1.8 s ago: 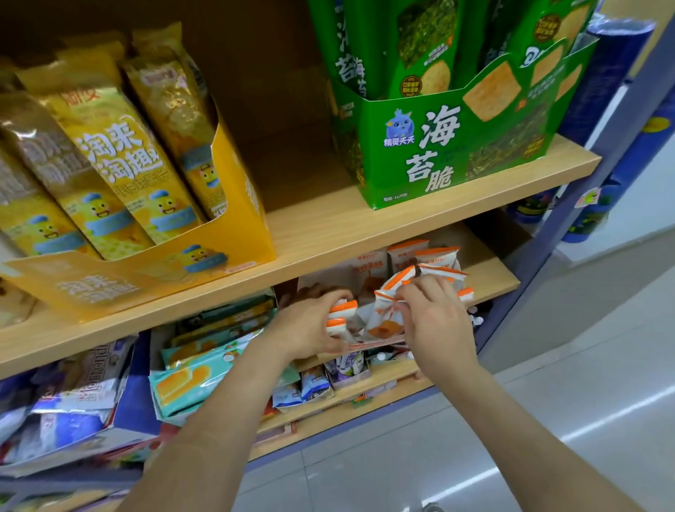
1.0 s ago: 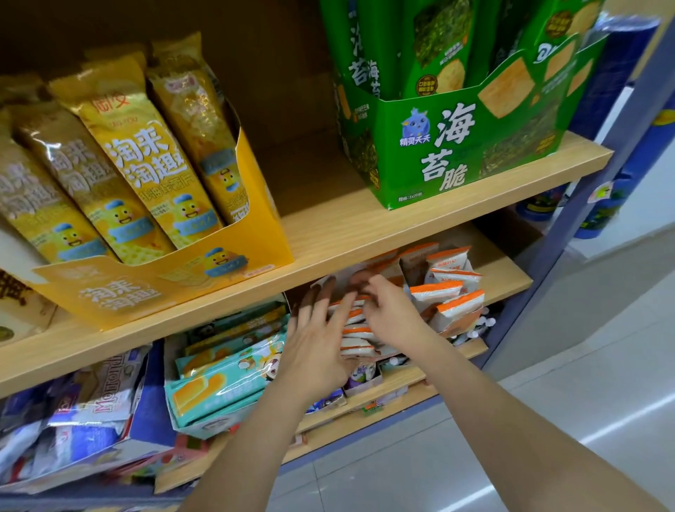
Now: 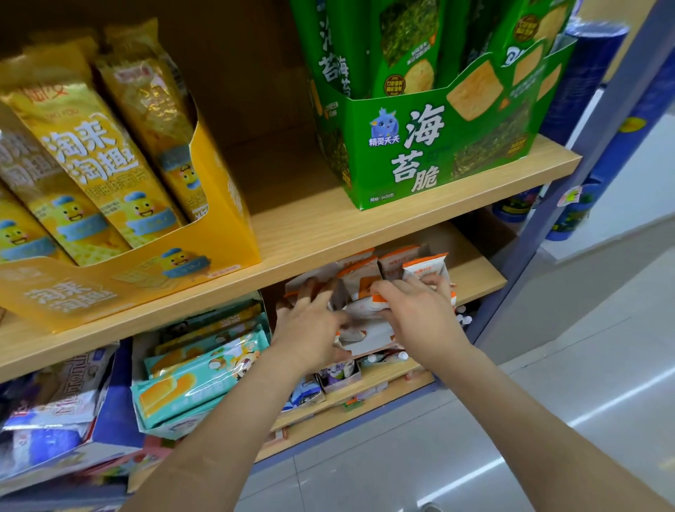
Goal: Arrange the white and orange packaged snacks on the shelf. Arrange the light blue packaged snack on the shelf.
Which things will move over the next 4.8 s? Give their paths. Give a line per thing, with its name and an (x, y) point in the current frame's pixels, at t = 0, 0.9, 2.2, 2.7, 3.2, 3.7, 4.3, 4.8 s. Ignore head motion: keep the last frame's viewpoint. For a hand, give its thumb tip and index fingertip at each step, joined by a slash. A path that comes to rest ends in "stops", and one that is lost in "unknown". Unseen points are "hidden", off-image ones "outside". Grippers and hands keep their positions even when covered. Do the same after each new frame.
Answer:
orange display box of white and orange snack packets: (367, 306) (366, 304) (367, 298) (363, 299) (388, 281) (395, 281) stops
display box of light blue snack packs: (200, 367) (200, 367) (200, 367) (200, 367) (200, 367) (200, 367) (219, 359) (232, 371)
left hand: (352, 352)/(350, 318) (388, 337)/(386, 311) (369, 285)/(351, 293) (340, 353)/(328, 292) (367, 322)/(348, 279) (300, 366)/(290, 329) (191, 389)/(184, 355) (225, 429)/(218, 382)
right hand: (392, 318)/(376, 294) (430, 322)/(415, 293) (390, 310)/(382, 282) (417, 321)/(413, 281) (443, 294)/(441, 252) (388, 318)/(386, 281) (251, 395)/(252, 361) (294, 395)/(300, 368)

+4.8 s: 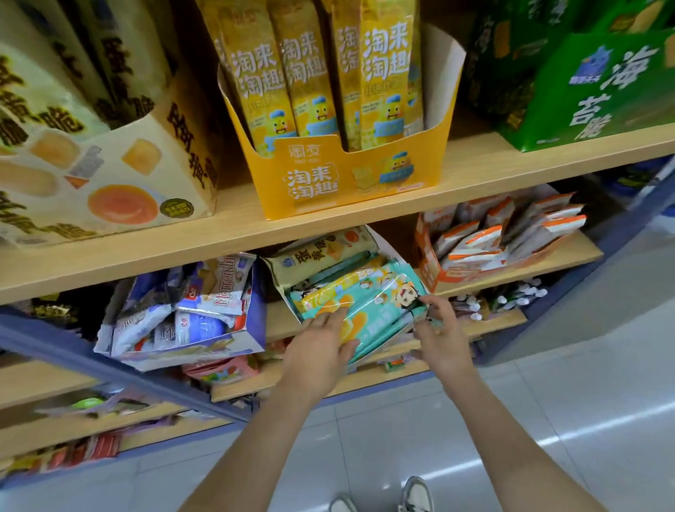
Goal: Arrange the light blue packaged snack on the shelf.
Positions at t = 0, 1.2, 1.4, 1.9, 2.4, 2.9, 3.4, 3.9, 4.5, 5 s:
display box of light blue snack packs: (348, 296) (349, 302) (349, 301) (336, 292) (332, 287) (332, 290) (329, 276) (335, 307) (340, 294) (372, 288)
beige egg yolk crisp pack: (320, 253) (335, 256) (350, 270) (395, 316) (385, 311) (383, 308) (397, 315) (407, 302) (425, 291) (508, 283)
yellow cracker pack: (337, 287) (337, 287) (337, 287) (337, 287) (340, 274) (311, 269) (387, 298) (329, 244) (317, 89) (329, 88)
left hand: (357, 336)/(346, 299) (308, 287)/(300, 261) (325, 305)/(313, 275) (311, 281)/(306, 285) (322, 294)/(311, 288) (307, 274)/(300, 274) (360, 327)/(354, 307) (300, 259)/(211, 213) (291, 38)/outside (305, 37)/outside
right hand: (415, 318)/(421, 297) (361, 328)/(391, 289) (379, 311)/(383, 298) (384, 323)/(382, 320) (370, 321)/(418, 279) (368, 312)/(356, 301) (384, 296)/(371, 308) (393, 306)/(395, 264) (413, 289)/(465, 220) (504, 270)/(529, 194)

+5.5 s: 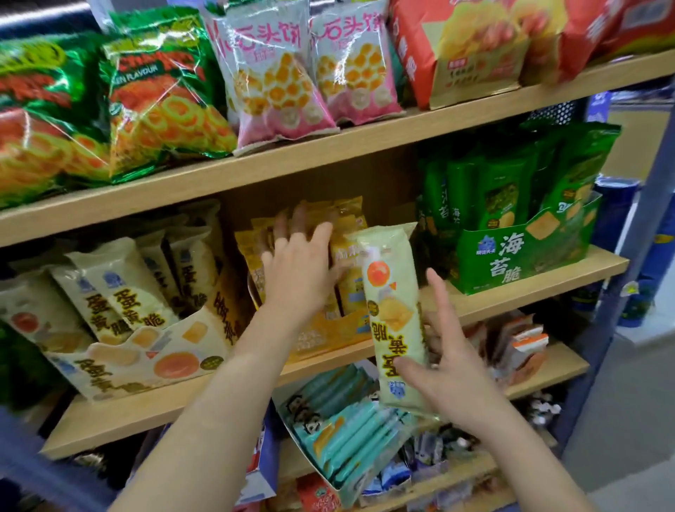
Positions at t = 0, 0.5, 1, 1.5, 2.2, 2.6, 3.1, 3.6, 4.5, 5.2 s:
beige egg yolk crisp pack: (392, 317) (399, 293) (387, 296) (428, 361) (403, 466) (393, 458) (397, 462) (398, 460) (404, 461) (416, 457)
left hand: (344, 257)/(324, 228) (361, 279)/(345, 233) (333, 290)/(319, 245) (332, 387)/(337, 378) (361, 426)/(350, 411) (368, 456)/(346, 414) (349, 431)/(330, 417) (360, 447)/(348, 426) (360, 453)/(340, 424) (353, 443)/(347, 400)
right hand: (390, 361)/(424, 269) (381, 331)/(386, 293) (381, 321)/(372, 286) (438, 403)/(413, 359) (393, 470)/(379, 450) (372, 464)/(374, 443) (385, 471)/(379, 443) (381, 459)/(386, 425) (373, 477)/(388, 442) (392, 464)/(399, 423)

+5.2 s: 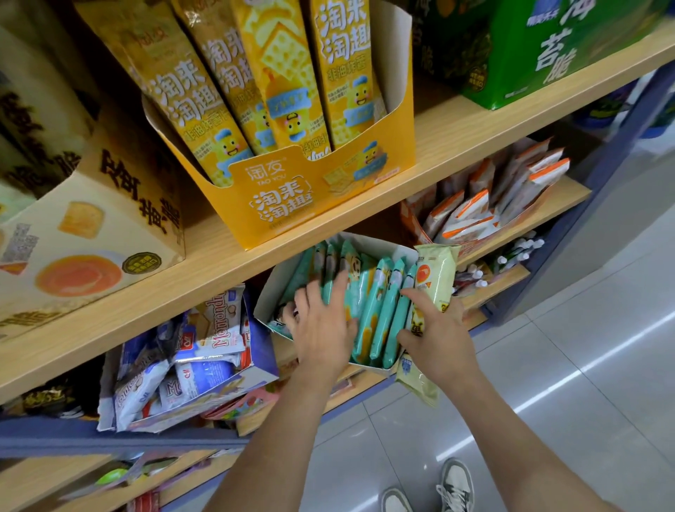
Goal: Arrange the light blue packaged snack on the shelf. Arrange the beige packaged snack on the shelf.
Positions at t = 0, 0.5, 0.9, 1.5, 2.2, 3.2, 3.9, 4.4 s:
display box of light blue snack packs: (340, 299) (340, 299) (338, 297) (336, 296) (339, 295) (334, 297) (346, 282) (268, 331)
beige egg yolk crisp pack: (427, 317) (427, 324) (426, 324) (424, 316) (421, 329) (415, 331) (392, 333) (332, 319)
left hand: (354, 317)/(340, 276) (404, 326)/(377, 316) (388, 323)/(370, 288) (384, 312)/(368, 287) (352, 293)/(325, 276) (366, 308)/(330, 279) (315, 308)/(317, 317) (333, 406)/(313, 325)
right hand: (401, 328)/(405, 287) (406, 322)/(405, 306) (406, 327)/(405, 305) (400, 314)/(403, 278) (411, 316)/(413, 278) (405, 321)/(444, 277) (390, 331)/(392, 312) (298, 344)/(335, 285)

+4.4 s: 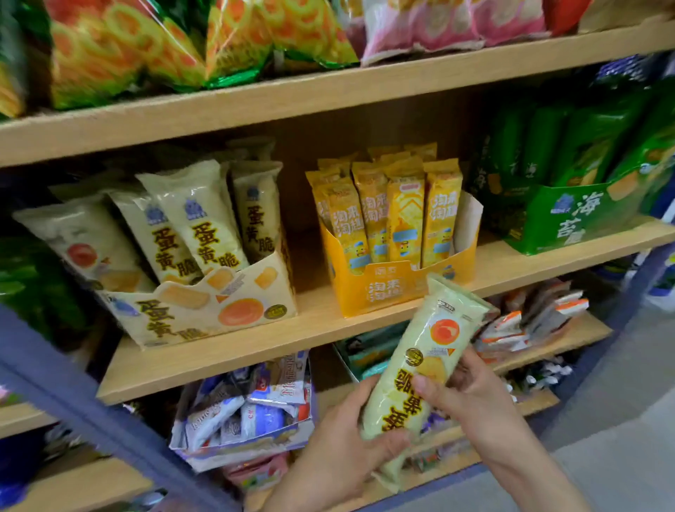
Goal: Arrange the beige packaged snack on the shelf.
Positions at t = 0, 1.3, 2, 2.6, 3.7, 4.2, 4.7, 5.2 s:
beige egg yolk crisp pack: (420, 375) (355, 136) (260, 235) (238, 295) (262, 277) (256, 269) (262, 227) (262, 227)
beige display box of egg yolk crisps: (198, 301) (230, 376) (227, 369) (227, 369) (227, 369) (229, 358) (226, 348) (236, 318)
left hand: (418, 436)/(400, 379) (186, 384)/(163, 373) (125, 276)/(98, 212) (210, 318)/(193, 171) (246, 250)/(192, 214) (252, 267)/(219, 185) (185, 299)/(141, 220) (192, 319)/(175, 272)
right hand: (406, 383)/(418, 354) (301, 200)/(329, 137) (214, 271)/(210, 201) (243, 341)/(219, 277) (239, 223)/(222, 197) (225, 233)/(220, 199) (251, 242)/(214, 187) (242, 317)/(220, 253)

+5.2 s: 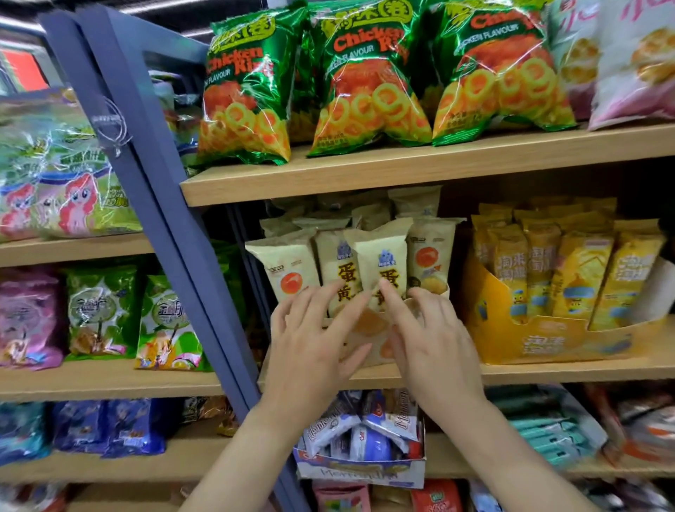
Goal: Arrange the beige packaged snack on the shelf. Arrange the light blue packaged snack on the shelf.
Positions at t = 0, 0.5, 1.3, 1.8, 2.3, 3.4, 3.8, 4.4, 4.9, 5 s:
display box of light blue snack packs: (538, 428) (538, 428) (538, 428) (553, 422) (563, 430) (551, 439) (552, 436) (553, 434) (541, 425) (540, 426)
beige display box of egg yolk crisps: (361, 338) (355, 321) (343, 307) stops
left hand: (364, 335)/(360, 291) (328, 317)/(322, 300) (490, 483)/(500, 483) (527, 473)/(511, 480) (531, 456)/(511, 422) (509, 460)/(510, 432) (515, 465)/(505, 445) (540, 445)/(517, 417) (474, 422)/(462, 394) (469, 424)/(453, 390)
right hand: (394, 341)/(390, 280) (373, 313)/(386, 263) (584, 498)/(562, 471) (576, 496)/(570, 479) (611, 497)/(597, 479) (574, 485)/(587, 504) (573, 478)/(586, 498) (579, 479)/(593, 457) (559, 470)/(589, 430) (558, 471)/(589, 429)

